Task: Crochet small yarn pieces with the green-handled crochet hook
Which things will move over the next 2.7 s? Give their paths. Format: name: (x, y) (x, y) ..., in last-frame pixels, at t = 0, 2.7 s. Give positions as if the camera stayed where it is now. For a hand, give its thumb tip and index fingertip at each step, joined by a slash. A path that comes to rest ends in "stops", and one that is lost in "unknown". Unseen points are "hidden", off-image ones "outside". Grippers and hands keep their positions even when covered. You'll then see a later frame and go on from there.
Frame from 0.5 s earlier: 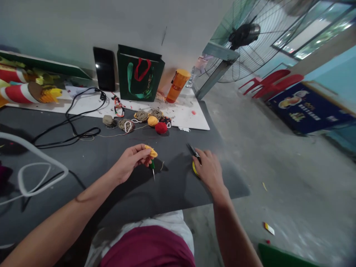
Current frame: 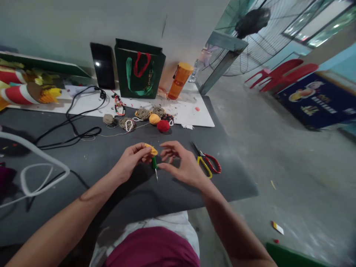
small yellow crocheted piece: (151, 150) (135, 147)
left hand: (155, 148)/(151, 151) (133, 140)/(133, 142)
right hand: (160, 162)/(161, 150) (105, 225)/(112, 203)

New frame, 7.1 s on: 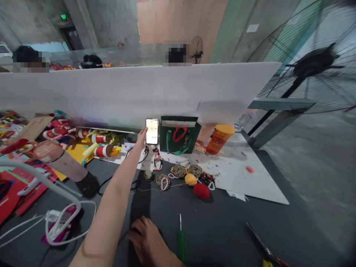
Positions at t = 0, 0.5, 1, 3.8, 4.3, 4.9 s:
right hand: (131, 237)/(128, 239) (134, 239)/(127, 239) (136, 235)/(126, 234) (174, 182)/(171, 181) stops

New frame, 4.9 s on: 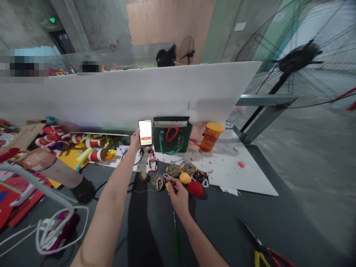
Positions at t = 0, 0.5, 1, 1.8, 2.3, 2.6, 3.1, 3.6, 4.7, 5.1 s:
black smartphone: (145, 133) (131, 140) (161, 187) (165, 192) (165, 193) (163, 192) (162, 194) (161, 195) (161, 195) (165, 197)
left hand: (140, 128)/(141, 128) (121, 135)/(125, 137) (149, 179)/(155, 179) (150, 183)/(160, 186) (151, 183)/(162, 185) (151, 183)/(160, 187) (164, 199)/(158, 189) (164, 200)/(156, 188) (159, 195)/(157, 187) (159, 192)/(159, 191)
right hand: (168, 182)/(166, 181) (167, 189)/(165, 189) (181, 196)/(166, 196) (180, 201)/(168, 201) (184, 199)/(169, 201) (162, 220)/(169, 205) (161, 222)/(167, 204) (160, 222)/(167, 204) (162, 219)/(166, 204) (172, 207)/(170, 202)

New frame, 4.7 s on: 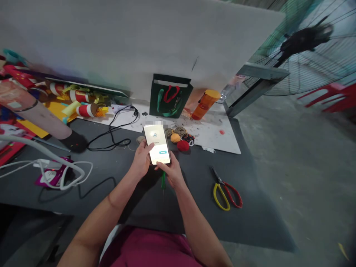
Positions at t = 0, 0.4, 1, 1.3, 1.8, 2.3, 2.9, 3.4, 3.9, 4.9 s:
black smartphone: (157, 145) (160, 146) (160, 146) (160, 146) (158, 147) (155, 146) (161, 147) (163, 144) (173, 146) (171, 147)
left hand: (156, 143)/(153, 139) (155, 142)/(154, 142) (154, 141)/(154, 144) (152, 140)/(155, 144) (155, 142)/(154, 142) (137, 136)/(148, 139) (140, 139)/(152, 134) (141, 138)/(152, 134) (145, 137)/(157, 138) (162, 148)/(159, 141)
right hand: (155, 161)/(159, 153) (165, 154)/(162, 152) (167, 153)/(162, 152) (171, 152)/(162, 153) (170, 153)/(160, 154) (174, 151)/(165, 152) (192, 148)/(180, 145) (190, 147)/(175, 143) (200, 151)/(192, 147) (186, 148)/(184, 144)

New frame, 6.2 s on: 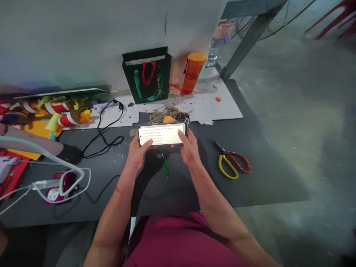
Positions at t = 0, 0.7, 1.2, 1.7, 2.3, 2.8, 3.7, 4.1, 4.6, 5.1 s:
left hand: (153, 139)/(149, 133) (151, 137)/(149, 133) (155, 141)/(149, 133) (151, 137)/(149, 134) (151, 137)/(148, 134) (153, 139)/(148, 135) (149, 136)/(147, 134) (140, 131)/(145, 134) (137, 131)/(144, 133) (132, 131)/(143, 133)
right hand: (178, 130)/(176, 127) (176, 131)/(174, 127) (177, 131)/(175, 127) (175, 132)/(174, 128) (174, 133)/(173, 130) (174, 132)/(173, 130) (172, 134)/(171, 130) (176, 131)/(171, 130) (177, 131)/(171, 131) (177, 131)/(169, 132)

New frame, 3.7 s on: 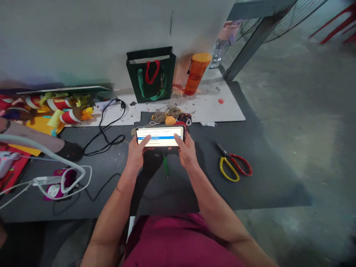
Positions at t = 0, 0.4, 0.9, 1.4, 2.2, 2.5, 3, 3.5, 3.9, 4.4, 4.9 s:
black smartphone: (160, 137) (160, 137) (160, 137) (158, 137) (145, 133) (139, 134) (134, 136) (139, 137) (144, 139) (153, 143) (154, 143)
left hand: (151, 135)/(149, 133) (142, 130)/(147, 133) (139, 130)/(146, 132) (135, 130)/(145, 132) (121, 130)/(134, 128) (124, 131)/(137, 125) (114, 129)/(133, 127) (119, 129)/(135, 128) (125, 129)/(140, 131) (136, 132)/(152, 134) (138, 132)/(153, 134)
right hand: (174, 134)/(173, 131) (178, 131)/(174, 130) (179, 131)/(173, 131) (180, 131)/(171, 132) (168, 135)/(156, 136) (159, 148)/(151, 153) (145, 161)/(146, 157) (143, 166)/(145, 155) (155, 149)/(161, 159) (159, 145)/(162, 156) (161, 144)/(166, 156)

